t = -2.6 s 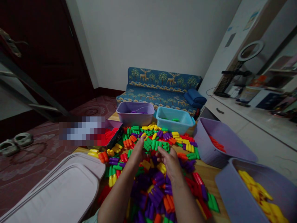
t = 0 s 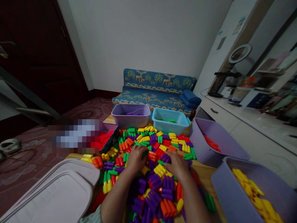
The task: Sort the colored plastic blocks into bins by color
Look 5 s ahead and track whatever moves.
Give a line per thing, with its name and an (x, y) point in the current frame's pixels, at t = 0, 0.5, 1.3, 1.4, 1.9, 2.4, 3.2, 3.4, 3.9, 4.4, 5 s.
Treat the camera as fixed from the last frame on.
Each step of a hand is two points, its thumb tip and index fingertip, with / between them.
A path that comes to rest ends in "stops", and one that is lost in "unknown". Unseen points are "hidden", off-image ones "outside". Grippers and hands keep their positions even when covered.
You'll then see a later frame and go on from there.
bunch of purple blocks: (166, 159) (168, 155) (159, 159) (161, 156) (161, 158) (157, 150) (144, 150) (142, 148) (142, 148) (147, 149) (152, 152)
left hand: (144, 156)/(149, 151) (151, 159)/(156, 155) (149, 157)/(153, 155) (149, 156)/(153, 151) (150, 160)/(153, 151) (148, 145)/(151, 141) (143, 145)/(143, 140) (145, 147)/(143, 141) (146, 148)/(143, 142) (151, 150)/(149, 140) (149, 147)/(150, 144)
right hand: (168, 164)/(165, 153) (166, 156)/(166, 153) (157, 162)/(155, 155) (158, 159)/(159, 150) (158, 159)/(159, 155) (162, 144)/(159, 145) (153, 143)/(151, 142) (156, 143)/(151, 134) (154, 148)/(152, 148) (153, 148)/(154, 149) (156, 145)/(157, 144)

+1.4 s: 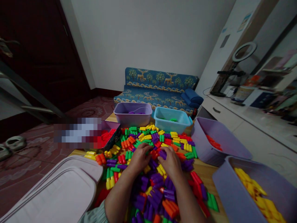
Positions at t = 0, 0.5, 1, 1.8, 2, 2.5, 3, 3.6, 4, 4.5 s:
bunch of purple blocks: (162, 154) (162, 156) (159, 148) (146, 148) (144, 146) (144, 146) (149, 147) (154, 150) (154, 144) (152, 148)
left hand: (151, 154)/(154, 149) (152, 157)/(155, 150) (150, 143)/(153, 139) (145, 143)/(145, 138) (147, 145)/(144, 139) (148, 146)/(145, 140) (153, 148)/(151, 138) (151, 146)/(151, 143) (146, 141)/(147, 137) (154, 150)/(153, 144)
right hand: (160, 157)/(160, 149) (159, 157)/(161, 153) (164, 142)/(161, 143) (155, 141)/(153, 140) (158, 141)/(152, 133) (156, 146)/(154, 147) (155, 146)/(156, 147) (158, 143)/(158, 142) (161, 143)/(162, 139) (152, 154)/(151, 144)

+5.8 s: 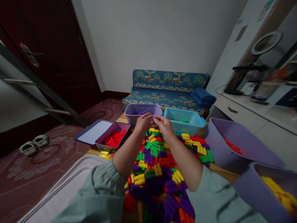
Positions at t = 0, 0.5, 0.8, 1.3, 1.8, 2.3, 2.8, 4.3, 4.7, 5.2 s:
bunch of red blocks: hidden (172, 160) (173, 158) (173, 160) (173, 160) (166, 164) hidden (162, 158) (163, 155) (178, 159)
left hand: (152, 116)/(151, 114) (156, 154)/(159, 141) (157, 160)/(163, 144) (156, 165)/(163, 148) (156, 159)/(160, 154) (162, 159)/(168, 157) (155, 163)/(155, 160) (160, 156)/(157, 150) (165, 157)/(164, 151) (160, 151)/(160, 149)
right hand: (153, 118)/(153, 117) (179, 154)/(177, 152) (173, 159)/(171, 151) (174, 164)/(169, 152) (172, 163)/(171, 155) (169, 162)/(163, 154) (169, 164)/(165, 159) (166, 154)/(165, 149) (168, 152)/(166, 153) (176, 150)/(178, 146)

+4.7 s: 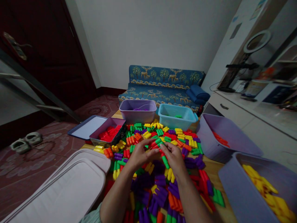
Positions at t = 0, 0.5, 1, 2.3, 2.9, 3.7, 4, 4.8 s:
bunch of red blocks: (155, 147) (169, 151) (174, 146) (116, 130) hidden hidden hidden hidden
bunch of green blocks: hidden hidden hidden hidden (156, 145) (143, 143) (146, 143) (155, 147)
left hand: (157, 149)/(157, 144) (153, 144)/(154, 142) (150, 147)/(149, 147) unknown
right hand: (160, 145)/(158, 146) (168, 143)/(171, 140) (172, 141)/(174, 141) (133, 115)/(119, 124) (168, 150)/(167, 145) (158, 149)/(156, 143) (157, 155)/(157, 149) (158, 149)/(155, 141)

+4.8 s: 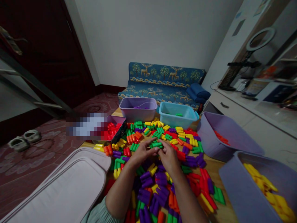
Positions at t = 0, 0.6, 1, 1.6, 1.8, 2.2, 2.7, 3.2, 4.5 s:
bunch of green blocks: (156, 145) (158, 144) (166, 133) hidden hidden hidden hidden hidden hidden
left hand: (159, 148)/(158, 138) (158, 146)/(159, 142) (163, 127)/(163, 128) (161, 131)/(161, 128) (156, 142)/(158, 136) (155, 150)/(157, 139) (152, 149)/(155, 139) (151, 149)/(155, 140) (153, 143)/(150, 137)
right hand: (159, 148)/(156, 139) (159, 146)/(157, 141) (168, 132)/(167, 133) (174, 130)/(174, 128) (167, 138)/(166, 131) (169, 140)/(164, 138) (177, 130)/(177, 136) (182, 132)/(187, 131) (172, 144)/(167, 139)

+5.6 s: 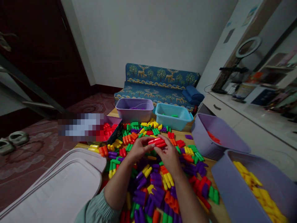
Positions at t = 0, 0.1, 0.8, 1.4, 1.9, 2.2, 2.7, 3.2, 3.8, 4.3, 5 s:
bunch of red blocks: (157, 142) (157, 143) (173, 146) (175, 152) (171, 152) (164, 146) (160, 146) (158, 144) (155, 143) (140, 135) hidden
yellow block: hidden hidden hidden (168, 156) (164, 149) (156, 145) hidden hidden hidden hidden hidden
left hand: (157, 145)/(156, 140) (157, 146)/(156, 140) (144, 140)/(148, 136) (158, 158)/(161, 152) (158, 157)/(161, 148) (156, 150)/(156, 140) (161, 145)/(160, 142) (158, 142)/(155, 147) (160, 145)/(159, 142) (139, 130)/(140, 130) unknown
right hand: (156, 146)/(158, 135) (156, 145)/(159, 136) (169, 143)/(168, 143) (174, 165)/(174, 158) (168, 154)/(167, 149) (163, 145)/(163, 143) (162, 142)/(162, 144) (164, 141)/(163, 140) (159, 143)/(161, 143) (153, 148)/(155, 139) (158, 145)/(158, 140)

